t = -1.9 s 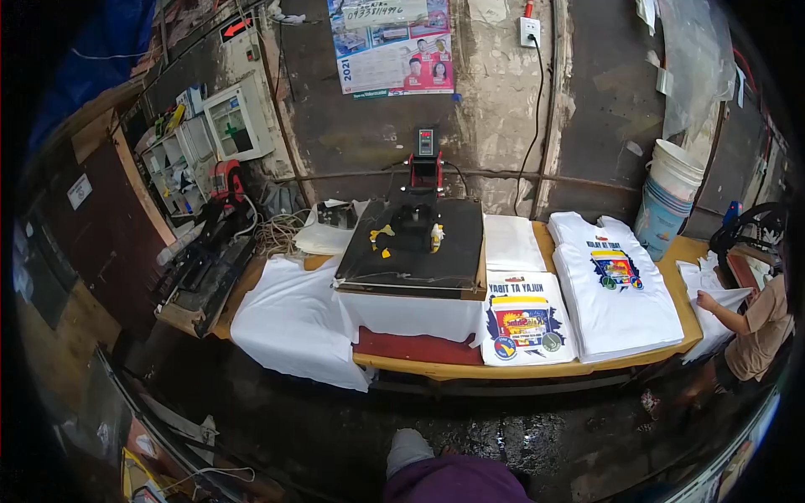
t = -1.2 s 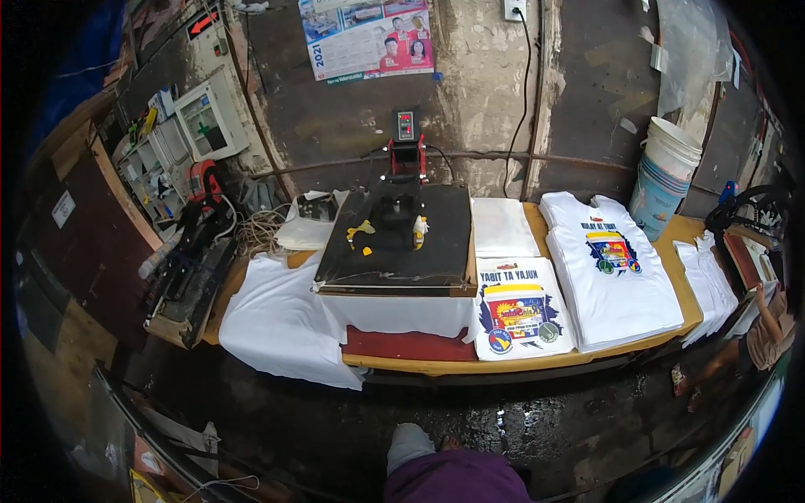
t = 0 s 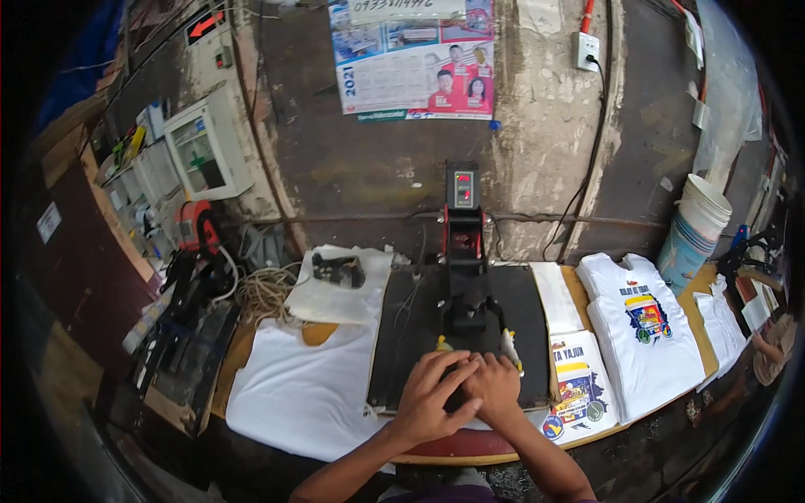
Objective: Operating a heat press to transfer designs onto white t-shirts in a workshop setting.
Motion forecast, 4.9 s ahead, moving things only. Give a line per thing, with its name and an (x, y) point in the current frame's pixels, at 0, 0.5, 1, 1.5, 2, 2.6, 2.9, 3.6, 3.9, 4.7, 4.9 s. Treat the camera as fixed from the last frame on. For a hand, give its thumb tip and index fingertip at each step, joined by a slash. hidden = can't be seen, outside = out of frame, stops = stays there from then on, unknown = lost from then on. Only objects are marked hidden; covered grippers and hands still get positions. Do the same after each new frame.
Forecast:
black heat press lid with lever handle: (462, 329) (460, 327) (469, 317) (477, 307) (462, 306) stops
white sleeveless shirt with colorful print: (455, 419) (455, 419) (455, 419) (455, 419) (455, 419) (455, 419) (455, 419) (455, 419) (455, 419) (433, 392) (460, 390)
transfer paper sheet with faded design: hidden hidden hidden (465, 387) (473, 405) (639, 348) (566, 300) (540, 300) stops
left hand: (474, 400)/(472, 367) (508, 399)/(490, 367) (394, 279)/(384, 220) (402, 416)/(400, 397) (464, 461)/(473, 453) (521, 469)/(525, 465) (539, 470)/(544, 464) (518, 477)/(519, 474) (518, 481)/(518, 476) (327, 398)/(340, 392) (319, 399)/(340, 393)
right hand: (462, 380)/(467, 369) (460, 392)/(460, 384) (488, 135)/(489, 130) (472, 90)/(470, 65) (520, 421)/(513, 427) (672, 306)/(670, 308) (587, 266)/(595, 266) (539, 333)/(543, 335) (519, 325)/(520, 327) (534, 418)/(525, 420) (563, 385)/(553, 384)

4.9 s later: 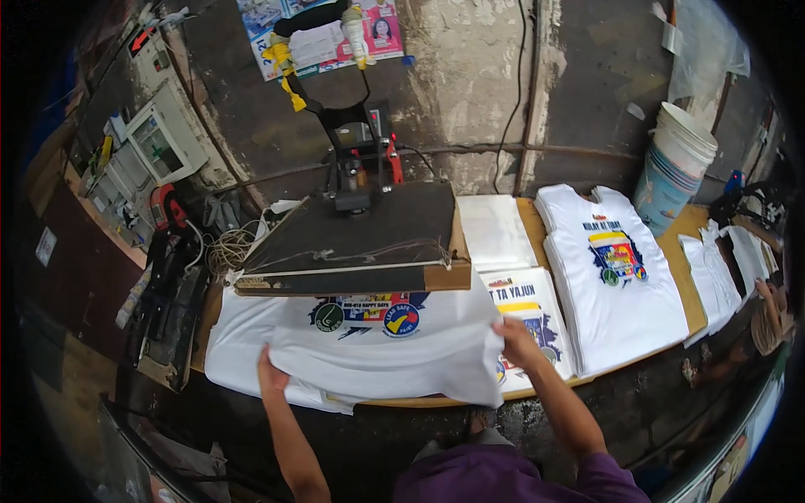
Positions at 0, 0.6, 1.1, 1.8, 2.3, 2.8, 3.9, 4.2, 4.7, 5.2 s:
white sleeveless shirt with colorful print: (371, 324) (518, 344) (599, 275) (601, 267) (590, 281) (596, 289) (617, 280) (612, 269) stops
left hand: (265, 339)/(285, 332) (360, 403)/(369, 365) (577, 202)/(558, 183) (592, 276)/(581, 250) (571, 340)/(571, 330) (570, 361)/(567, 338) (576, 348)/(568, 326) (586, 310)/(576, 291) (586, 322)/(574, 304) (588, 321)/(577, 301)
right hand: (491, 325)/(482, 323) (722, 288)/(723, 292) (722, 210)/(718, 190) (704, 262)/(701, 242) (673, 318)/(671, 310) (680, 328)/(676, 310) (670, 317)/(673, 304) (641, 297)/(643, 282) (607, 205)/(608, 199) (577, 249)/(573, 231)

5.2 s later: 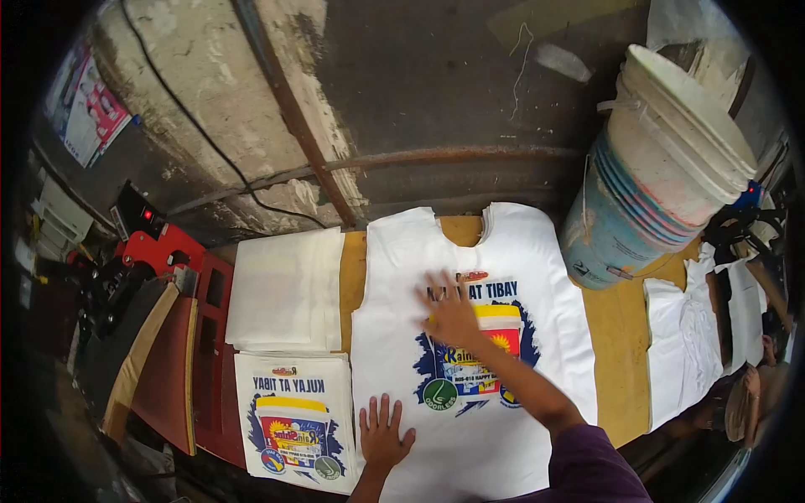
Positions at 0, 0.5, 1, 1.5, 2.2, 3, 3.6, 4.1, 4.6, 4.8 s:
plain white sleeveless shirt: (150, 406) (150, 406) (150, 406) (150, 406) (146, 377) (143, 370) (143, 378) (144, 378) (159, 386) (159, 390)
left hand: (413, 431)/(399, 404) (347, 491)/(346, 483) outside (239, 498)/(237, 492) (152, 358)/(152, 356) (142, 357)/(142, 357) (147, 371)/(148, 368) (146, 361)/(147, 364) (141, 350)/(142, 350) (163, 384)/(160, 370)
right hand: (418, 325)/(418, 293) (374, 483)/(369, 458) (395, 476)/(390, 454) (413, 474)/(410, 447) (200, 462)/(196, 454) (152, 364)/(155, 369) (153, 369)/(156, 375) (159, 388)/(163, 396) (232, 454)/(236, 450) (211, 445)/(212, 441)

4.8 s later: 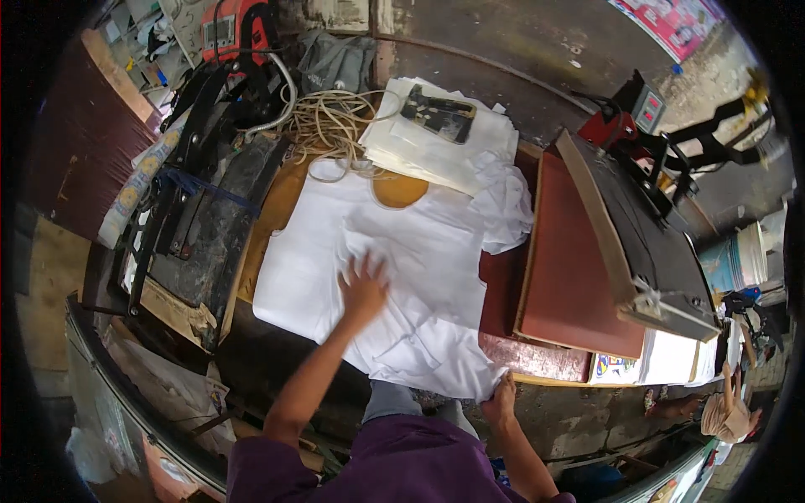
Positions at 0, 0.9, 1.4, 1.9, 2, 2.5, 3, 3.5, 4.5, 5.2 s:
plain white sleeveless shirt: (390, 296) (569, 480) (573, 479) (565, 487) (562, 484) (570, 477) (563, 477) (575, 477) (581, 362) (581, 432)
left hand: (387, 285)/(381, 260) (579, 462)/(582, 448) (571, 465)/(563, 462) (555, 460)/(558, 461) (555, 462)/(556, 464) (559, 452)/(561, 447) (558, 463)/(554, 457) (552, 471)/(554, 461) (479, 299)/(478, 290) (466, 404)/(464, 381)
right hand: (502, 373)/(494, 367) (573, 463)/(572, 459) (603, 455)/(601, 451) (580, 474)/(573, 462) (573, 466)/(565, 456) (581, 464)/(579, 461) (582, 467)/(582, 464) (609, 451)/(612, 449) (650, 349)/(647, 339) (652, 407)/(657, 392)

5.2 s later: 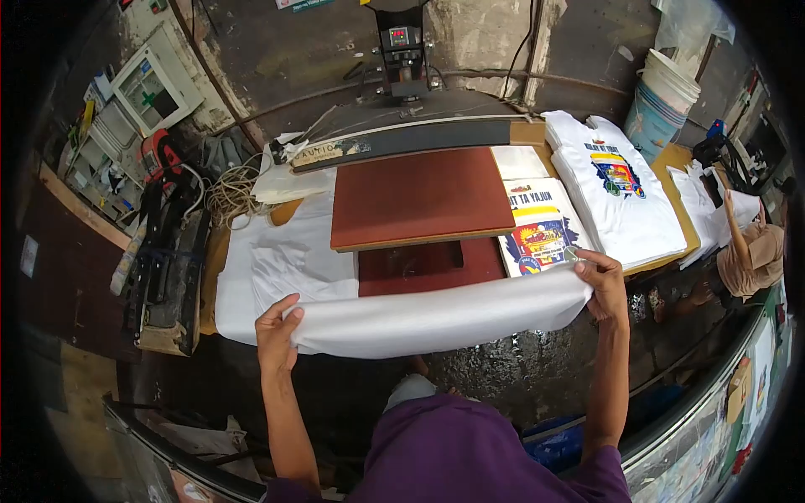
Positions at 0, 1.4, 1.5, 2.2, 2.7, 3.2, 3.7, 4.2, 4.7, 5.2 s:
plain white sleeveless shirt: (440, 317) (416, 225) (421, 221) (422, 215) (424, 234) (431, 238) (417, 224) (428, 214) (412, 225) (439, 257)
left hand: (304, 312)/(300, 296) (294, 193)/(286, 182) (289, 227)/(281, 213) (315, 237)/(323, 233) (338, 232)/(344, 226) (329, 211)/(326, 194) (315, 219)/(315, 204) (304, 223)/(306, 205) (328, 250)/(332, 234) (344, 221)/(342, 211)
right hand: (573, 268)/(574, 250) (522, 140)/(519, 137) (529, 151)/(526, 147) (516, 206)/(508, 202) (525, 213)/(524, 207) (529, 197)/(527, 198) (509, 191)/(507, 180) (522, 198)/(519, 170) (528, 202)/(525, 181) (559, 237)/(558, 235)

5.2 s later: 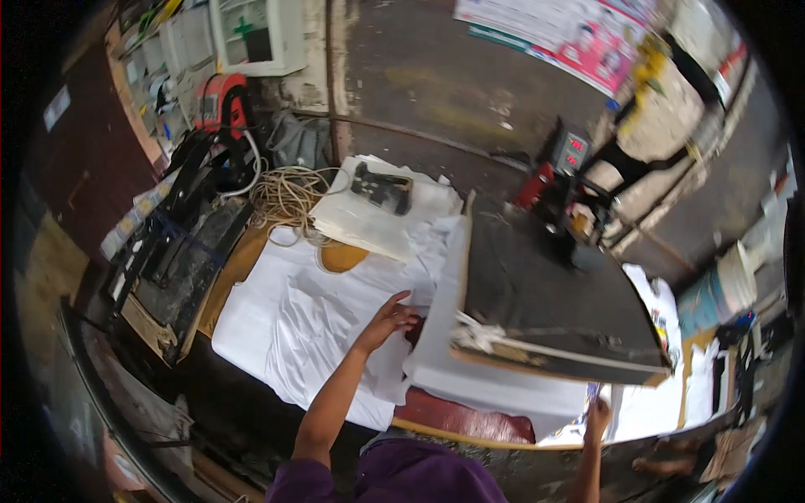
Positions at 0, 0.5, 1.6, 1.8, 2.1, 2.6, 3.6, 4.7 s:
plain white sleeveless shirt: (484, 384) (466, 315) (517, 359) stops
transfer paper sheet with colorful mirrored design: hidden hidden (570, 399) (571, 400) (590, 398) (635, 450) (519, 423) (527, 357)
left hand: (410, 311)/(408, 292) (448, 205)/(459, 208) (409, 438)/(406, 429) (457, 468)/(455, 459) (507, 473)/(507, 465) (580, 471)/(568, 437) (430, 437)/(435, 414) (489, 413)/(502, 384)
right hand: (593, 403)/(592, 400) (583, 464)/(582, 459) (543, 445)/(562, 419) (551, 443)/(558, 426) (597, 418)/(591, 420) (633, 471)/(639, 459) (564, 452)/(572, 438) (510, 412)/(530, 388)

